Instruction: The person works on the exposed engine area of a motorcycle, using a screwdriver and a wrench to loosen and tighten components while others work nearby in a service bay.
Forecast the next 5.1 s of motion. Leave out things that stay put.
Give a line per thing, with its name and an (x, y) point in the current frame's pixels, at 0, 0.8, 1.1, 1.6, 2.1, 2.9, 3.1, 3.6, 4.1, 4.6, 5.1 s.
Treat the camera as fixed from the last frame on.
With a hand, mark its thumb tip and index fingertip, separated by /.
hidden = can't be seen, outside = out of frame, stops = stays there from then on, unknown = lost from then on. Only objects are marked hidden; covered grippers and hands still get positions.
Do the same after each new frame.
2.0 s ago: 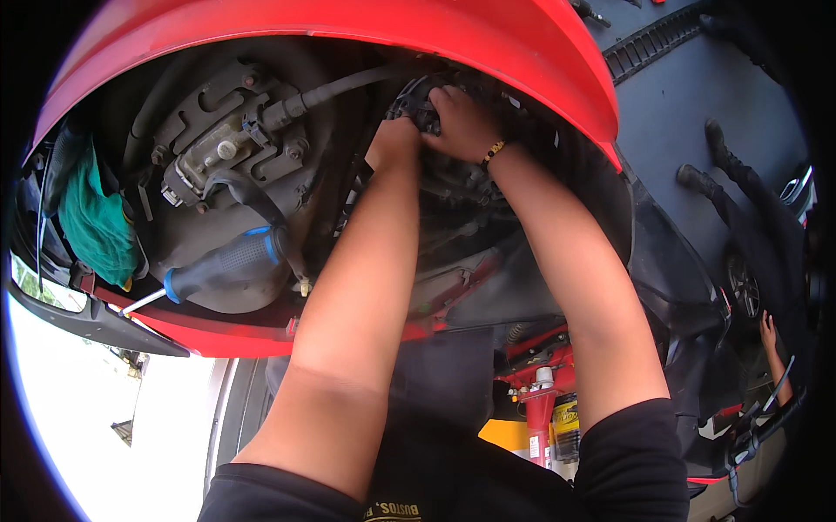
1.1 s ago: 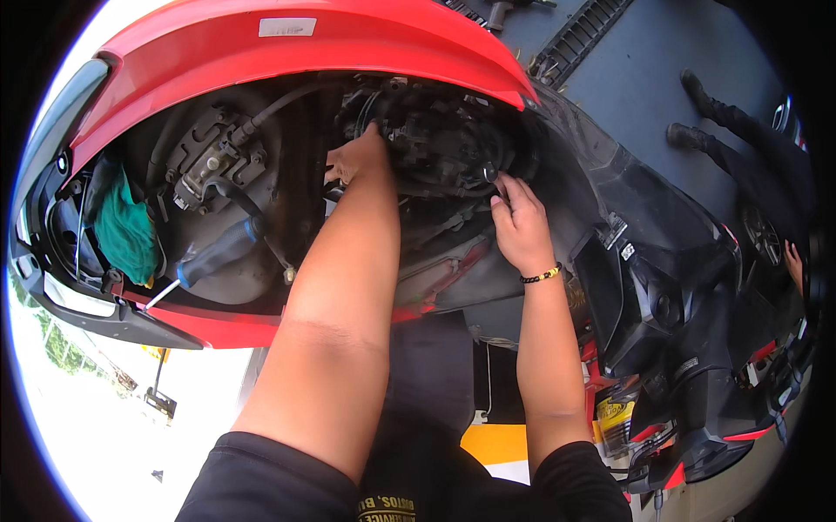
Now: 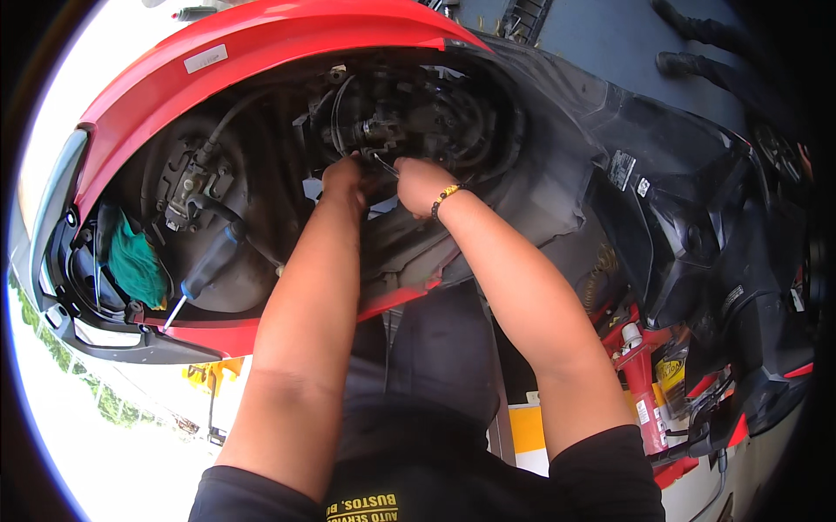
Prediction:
silver open-end wrench: (385, 164) (389, 167) (378, 168) (378, 160) (380, 164) (379, 166) (379, 167) (379, 169) (377, 150) (397, 152) (416, 155)
right hand: (410, 183)/(401, 176) (410, 181)/(404, 174) (394, 191)/(386, 185) (374, 164)/(381, 177) (382, 167)/(391, 180) (386, 152)/(389, 162) (390, 150)/(393, 161) (392, 198)/(389, 194) (399, 158)/(398, 154) (382, 174)/(381, 169) (437, 177)/(432, 170)

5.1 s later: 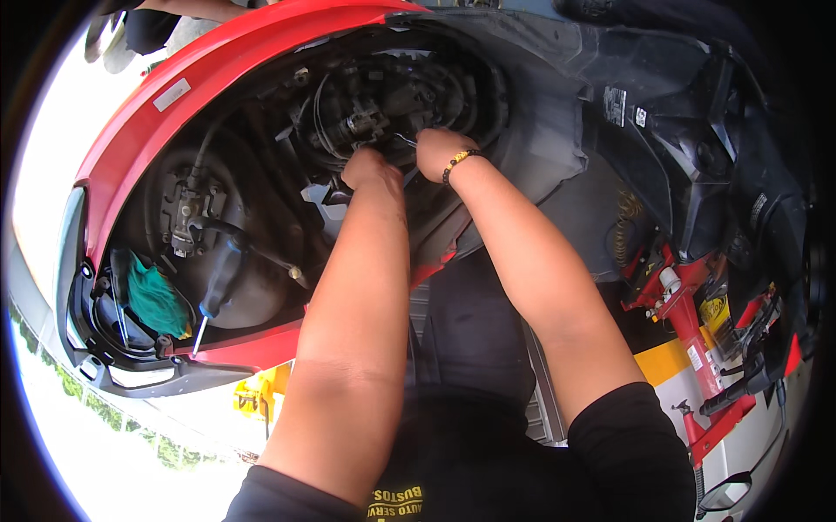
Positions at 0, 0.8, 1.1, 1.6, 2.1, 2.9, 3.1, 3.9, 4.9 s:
silver open-end wrench: (406, 140) (422, 133) (429, 132) (428, 132) (441, 155) hidden hidden hidden (390, 167)
left hand: (366, 147)/(365, 142) (376, 153)/(375, 142) (371, 149)/(375, 141) (367, 148)/(369, 146) (360, 149)/(362, 148) (361, 167)/(354, 156) (352, 167)/(351, 158) (358, 166)/(358, 161) (341, 157)/(346, 152)
right hand: (432, 155)/(427, 151) (436, 143)/(433, 138) (439, 145)/(437, 141) (440, 145)/(437, 142) (466, 165)/(481, 175) (714, 405)/(711, 389) (715, 406)/(710, 392) (710, 416)/(704, 394) (417, 179)/(417, 180)

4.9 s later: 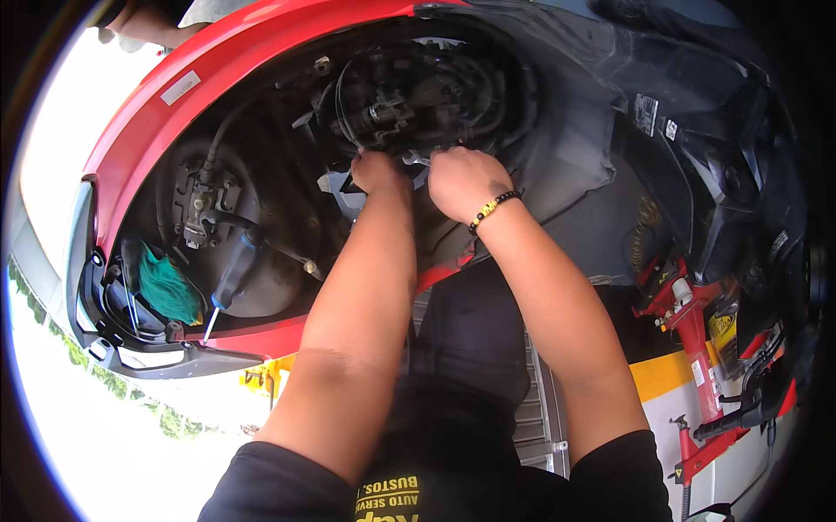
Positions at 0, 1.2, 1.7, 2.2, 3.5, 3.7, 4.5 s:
silver open-end wrench: (417, 159) (411, 147) (407, 152) (416, 164) (400, 170) (402, 167) (408, 171)
left hand: (366, 143)/(371, 138) (368, 147)/(362, 148) (373, 138)/(378, 137) (383, 138)/(394, 137) (368, 138)/(369, 138) (370, 137)/(373, 136) (371, 143)/(377, 141)
right hand: (444, 175)/(443, 175) (422, 163)/(427, 159) (419, 162)/(419, 162) (426, 173)/(409, 145) (420, 179)/(400, 150) (418, 175)/(400, 150) (431, 174)/(429, 169)

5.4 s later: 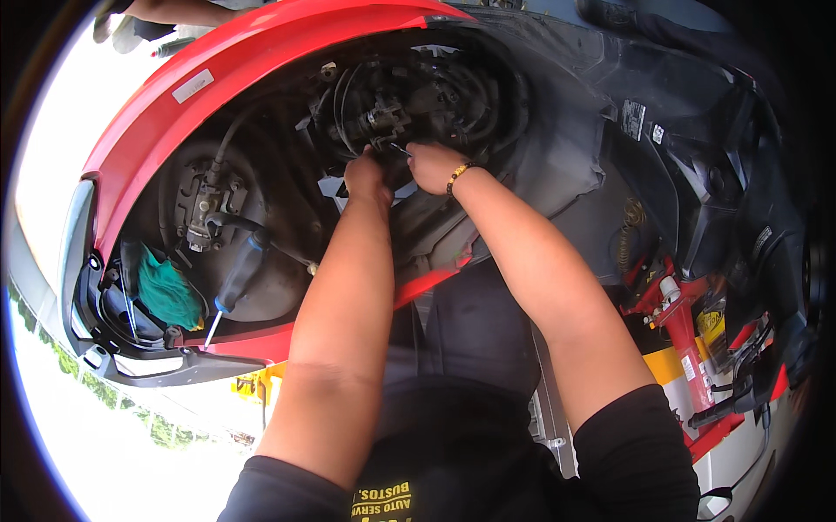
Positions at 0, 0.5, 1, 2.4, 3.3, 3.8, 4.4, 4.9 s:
right hand: (410, 159)/(410, 155) (409, 161)/(411, 172) (414, 159)/(411, 160) (395, 157)/(403, 160) (395, 158)/(406, 160) (411, 157)/(410, 157) (426, 151)/(426, 153) (413, 152)/(414, 156)

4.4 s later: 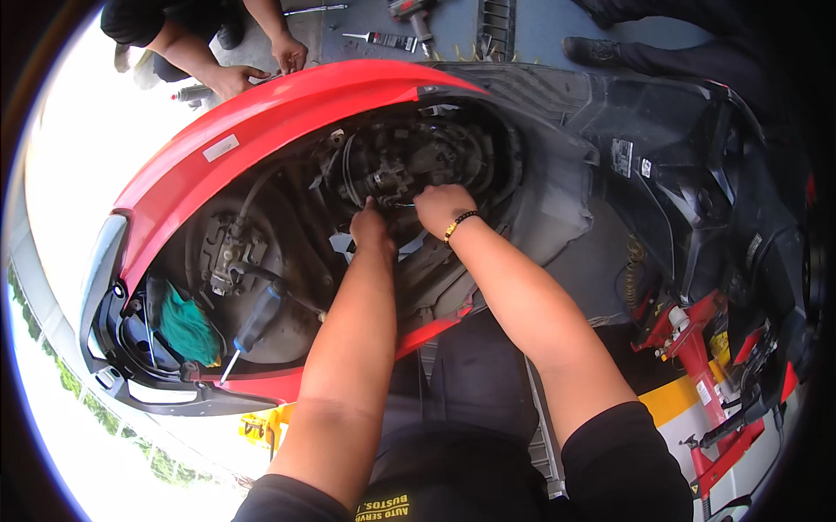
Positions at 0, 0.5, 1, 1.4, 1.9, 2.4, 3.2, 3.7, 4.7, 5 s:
left hand: (368, 196)/(377, 202) (364, 197)/(375, 201) (375, 196)/(381, 197) (398, 199)/(383, 205) (390, 200)/(389, 198) (394, 201)/(397, 196) (393, 198)/(396, 194) (395, 198)/(394, 195) (390, 201)/(394, 194) (388, 200)/(393, 192)

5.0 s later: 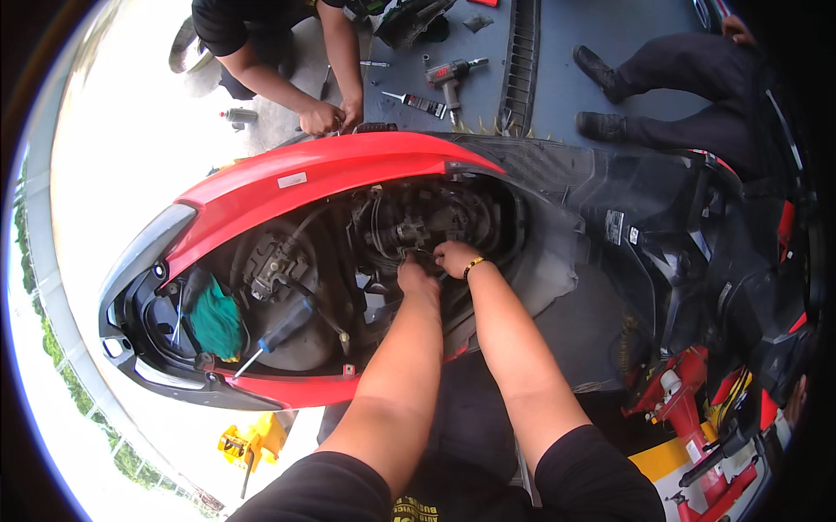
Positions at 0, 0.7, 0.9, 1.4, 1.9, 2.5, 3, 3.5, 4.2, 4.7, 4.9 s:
silver open-end wrench: (430, 254) (431, 255) (429, 255) (426, 251) (419, 251) (439, 234) (442, 232) (453, 235) (438, 244) (418, 263) (412, 259)
thin black throttle cable: (375, 224) (375, 224) (376, 222) (376, 217) (367, 215) (394, 216) (398, 220) (403, 223) (375, 227) (375, 228) (368, 223)
left hand: (407, 252)/(412, 246) (409, 255)/(414, 251) (389, 251)/(395, 249) (388, 252)/(380, 255) (384, 256)/(379, 259) (408, 254)/(406, 250) (407, 256)/(415, 252) (425, 269)/(427, 268) (376, 253)/(380, 259) (392, 249)/(384, 260) (385, 251)/(382, 255)

